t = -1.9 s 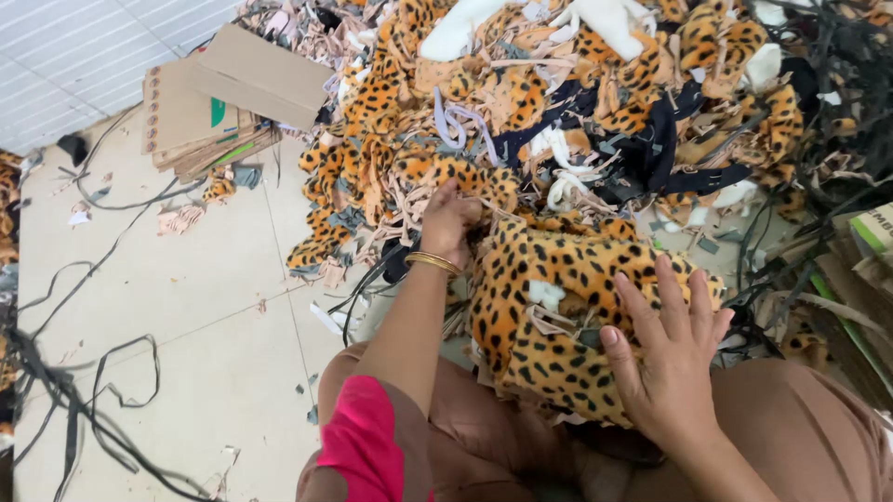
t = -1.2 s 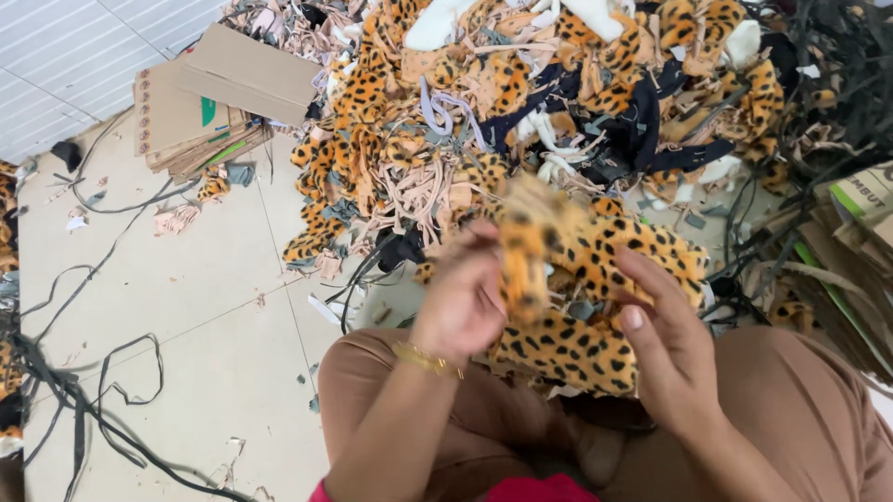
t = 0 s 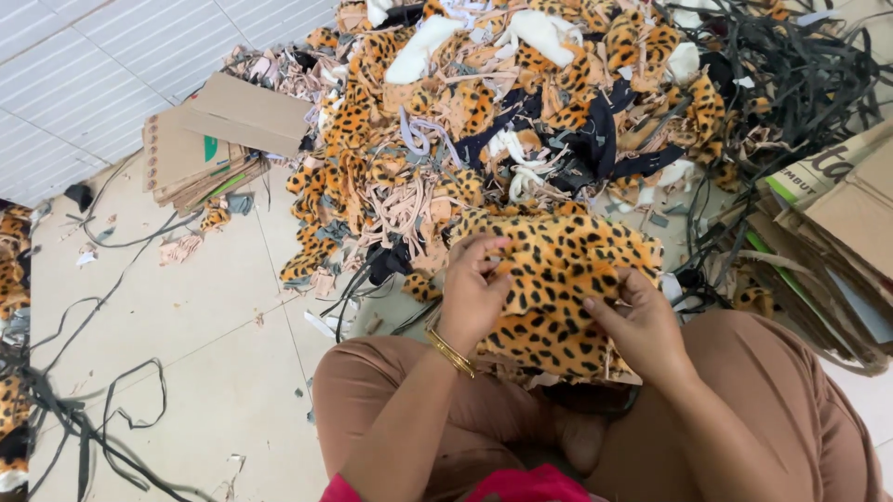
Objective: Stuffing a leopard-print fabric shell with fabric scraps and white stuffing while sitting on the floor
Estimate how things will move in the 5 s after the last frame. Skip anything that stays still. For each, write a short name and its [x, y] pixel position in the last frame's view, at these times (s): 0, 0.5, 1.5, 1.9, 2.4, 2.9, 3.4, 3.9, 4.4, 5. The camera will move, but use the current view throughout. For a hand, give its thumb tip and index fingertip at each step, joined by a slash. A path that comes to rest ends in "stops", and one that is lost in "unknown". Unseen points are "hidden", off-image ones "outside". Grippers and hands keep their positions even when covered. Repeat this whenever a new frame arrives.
small leopard-print fabric piece: hidden hidden hidden hidden hidden hidden hidden [356, 179] [349, 169] [574, 309]
left hand: [509, 274]/[511, 241] [510, 265]/[522, 253] [519, 279]/[510, 272] [533, 269]/[533, 241] [549, 287]/[553, 248] [552, 288]/[555, 250] [444, 219]/[445, 209] [377, 202]/[370, 192] [351, 194]/[350, 188] [551, 317]/[574, 267]
right hand: [584, 300]/[595, 277] [625, 306]/[612, 265] [576, 292]/[571, 269] [561, 300]/[559, 266] [554, 297]/[559, 259] [558, 298]/[563, 259] [560, 289]/[562, 254] [562, 288]/[563, 255] [563, 286]/[562, 254] [641, 268]/[558, 269]

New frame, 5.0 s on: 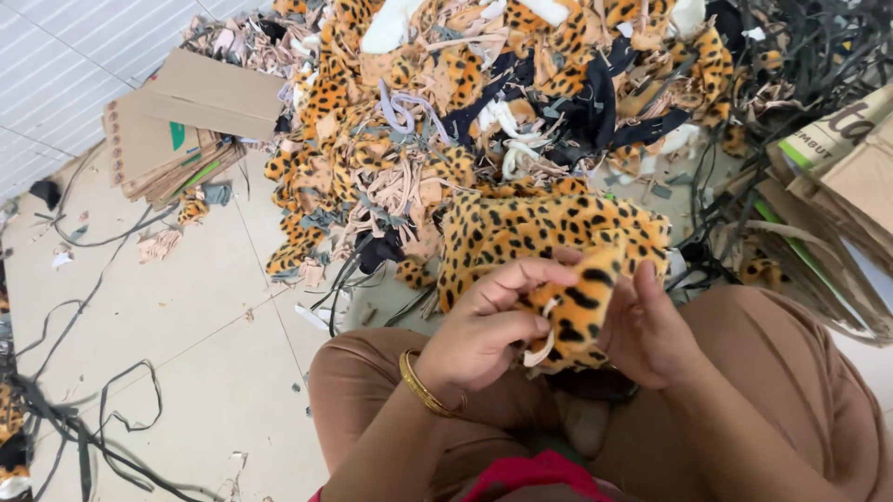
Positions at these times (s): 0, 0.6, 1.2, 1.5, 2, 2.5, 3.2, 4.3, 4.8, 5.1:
small leopard-print fabric piece: [579, 307] [679, 291] [679, 321] [704, 306] [641, 318] [648, 312] [638, 316] [631, 305] stops
left hand: [554, 321]/[579, 264] [633, 343]/[625, 283] [646, 361]/[643, 352] [674, 349]/[651, 329] [646, 361]/[628, 345] [638, 366]/[641, 335] [633, 320]/[633, 294] [638, 344]/[624, 334] [624, 362]/[627, 317] [630, 366]/[633, 316]
right hand: [650, 257]/[559, 259] [713, 299]/[691, 296] [719, 279]/[731, 303] [754, 284]/[749, 273] [646, 299]/[660, 285] [652, 275]/[658, 268] [653, 274]/[658, 267] [655, 282]/[647, 273] [639, 273]/[663, 233] [643, 273]/[653, 237]

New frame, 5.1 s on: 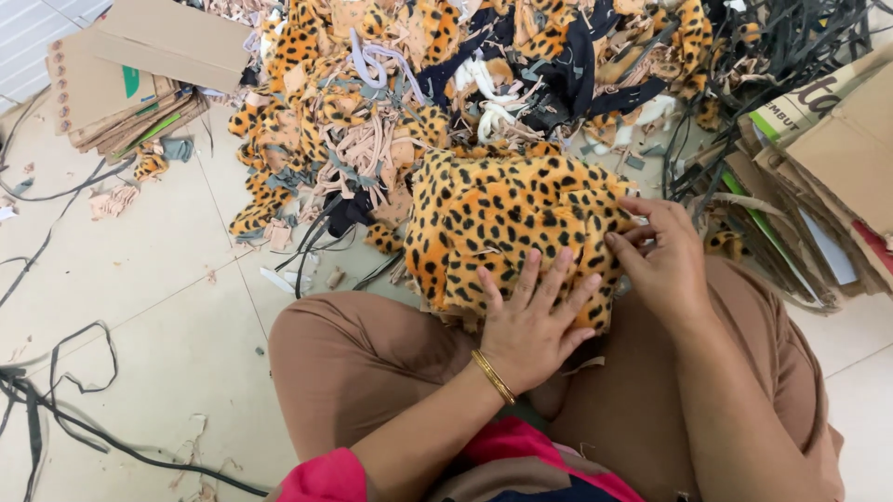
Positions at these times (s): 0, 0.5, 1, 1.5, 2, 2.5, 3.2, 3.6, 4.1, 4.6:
brown Minyak Kita cardboard sheet: [851, 153] [851, 153] [851, 153] [851, 153] [851, 153] [851, 153] [851, 153] [851, 153] [851, 153] outside
left hand: [594, 327]/[600, 276] [515, 232]/[505, 184] [517, 223]/[510, 186] [516, 217]/[511, 185] [512, 217]/[508, 180] [513, 222]/[509, 179] [531, 226]/[520, 182] [739, 238]/[704, 160] [777, 161]/[761, 136] [799, 155]/[790, 150]
right hand: [613, 236]/[624, 200] [552, 240]/[555, 200] [531, 224]/[527, 193] [528, 216]/[525, 192] [527, 217]/[525, 188] [527, 219]/[527, 189] [544, 220]/[544, 186] [805, 174]/[806, 147] [838, 210]/[825, 206] [870, 201]/[832, 203]

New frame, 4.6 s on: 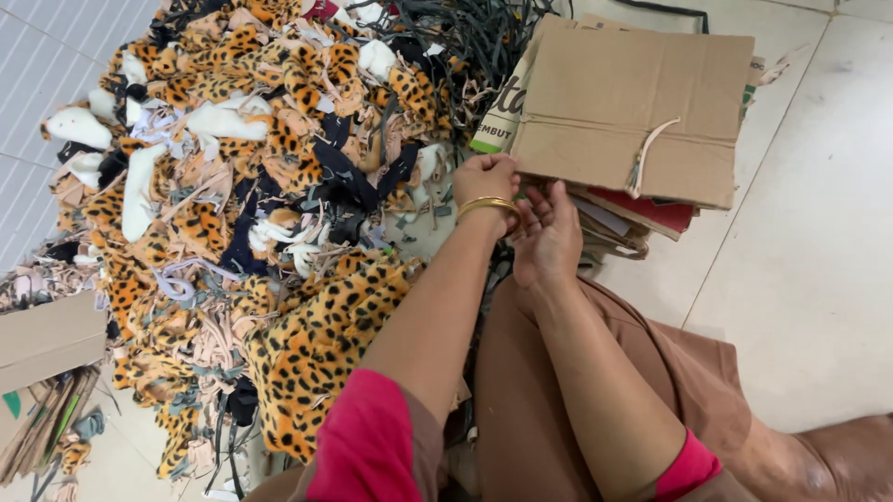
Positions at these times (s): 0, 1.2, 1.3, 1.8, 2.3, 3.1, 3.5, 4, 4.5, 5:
brown Minyak Kita cardboard sheet: [635, 117] [252, 212] [282, 216] [318, 375] [323, 382] [337, 373] stops
left hand: [514, 160]/[508, 158] [242, 304]/[230, 271] [256, 330]/[261, 292] [278, 417]/[284, 412] [266, 421]/[265, 407] [273, 395]/[269, 352] [324, 362]/[313, 322] [329, 359]/[318, 323] [331, 362]/[320, 324] [342, 367]/[317, 328]
right hand: [560, 184]/[550, 191] [469, 225]/[483, 180] [493, 224]/[437, 196] [347, 363]/[346, 330] [373, 343]/[384, 279] [295, 379]/[279, 353] [328, 357]/[320, 319] [332, 354]/[326, 316] [333, 356]/[328, 317] [349, 343]/[334, 318]

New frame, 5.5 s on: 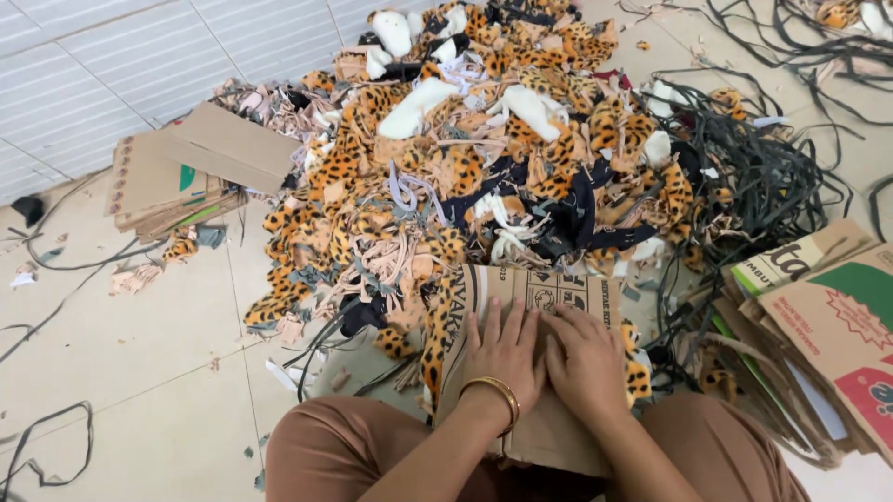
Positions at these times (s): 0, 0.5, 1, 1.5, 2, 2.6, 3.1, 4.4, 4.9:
long leopard-print strip with pale backing: hidden hidden [585, 189] [553, 182] [533, 189] [521, 350] [546, 338] [541, 286] [549, 287]
left hand: [544, 355]/[536, 309] [561, 365]/[532, 311] [563, 366]/[534, 310] [528, 313]/[513, 271] [511, 303]/[508, 277] [518, 330]/[506, 288] [495, 317]/[481, 275] [463, 279]/[457, 270] [481, 217]/[478, 185]
right hand: [551, 340]/[545, 316] [650, 306]/[639, 304] [609, 303]/[603, 310] [551, 207]/[546, 199] [545, 196]/[544, 193] [562, 373]/[552, 384] [588, 350]/[594, 308] [621, 291]/[629, 284] [535, 308]/[529, 289]

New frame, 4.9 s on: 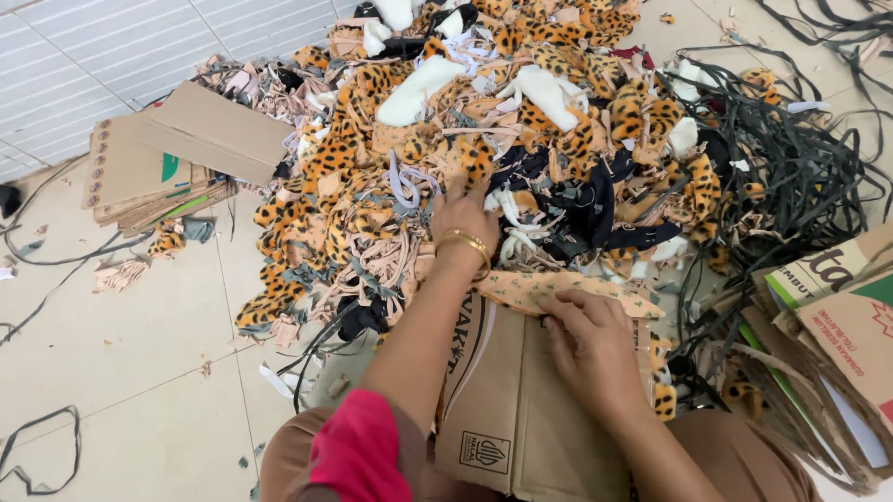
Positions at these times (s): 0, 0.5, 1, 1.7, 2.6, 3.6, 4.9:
leopard-print scrap with pale backing: [470, 162] [462, 141] [523, 332] [459, 354] [588, 423] [560, 385] [570, 365]
small leopard-print scrap: hidden hidden hidden [590, 387] [655, 357] [623, 368] [637, 361]
left hand: [489, 216]/[485, 180] [467, 165]/[461, 152] [506, 331]/[510, 284] [456, 354]/[474, 325] [540, 395]/[543, 338] [491, 368]/[493, 297] [533, 370]/[535, 345]
right hand: [550, 323]/[544, 302] [571, 311]/[566, 291] [549, 369]/[539, 321] [608, 392]/[586, 344] [678, 342]/[673, 313] [593, 370]/[605, 347] [647, 349]/[638, 320]

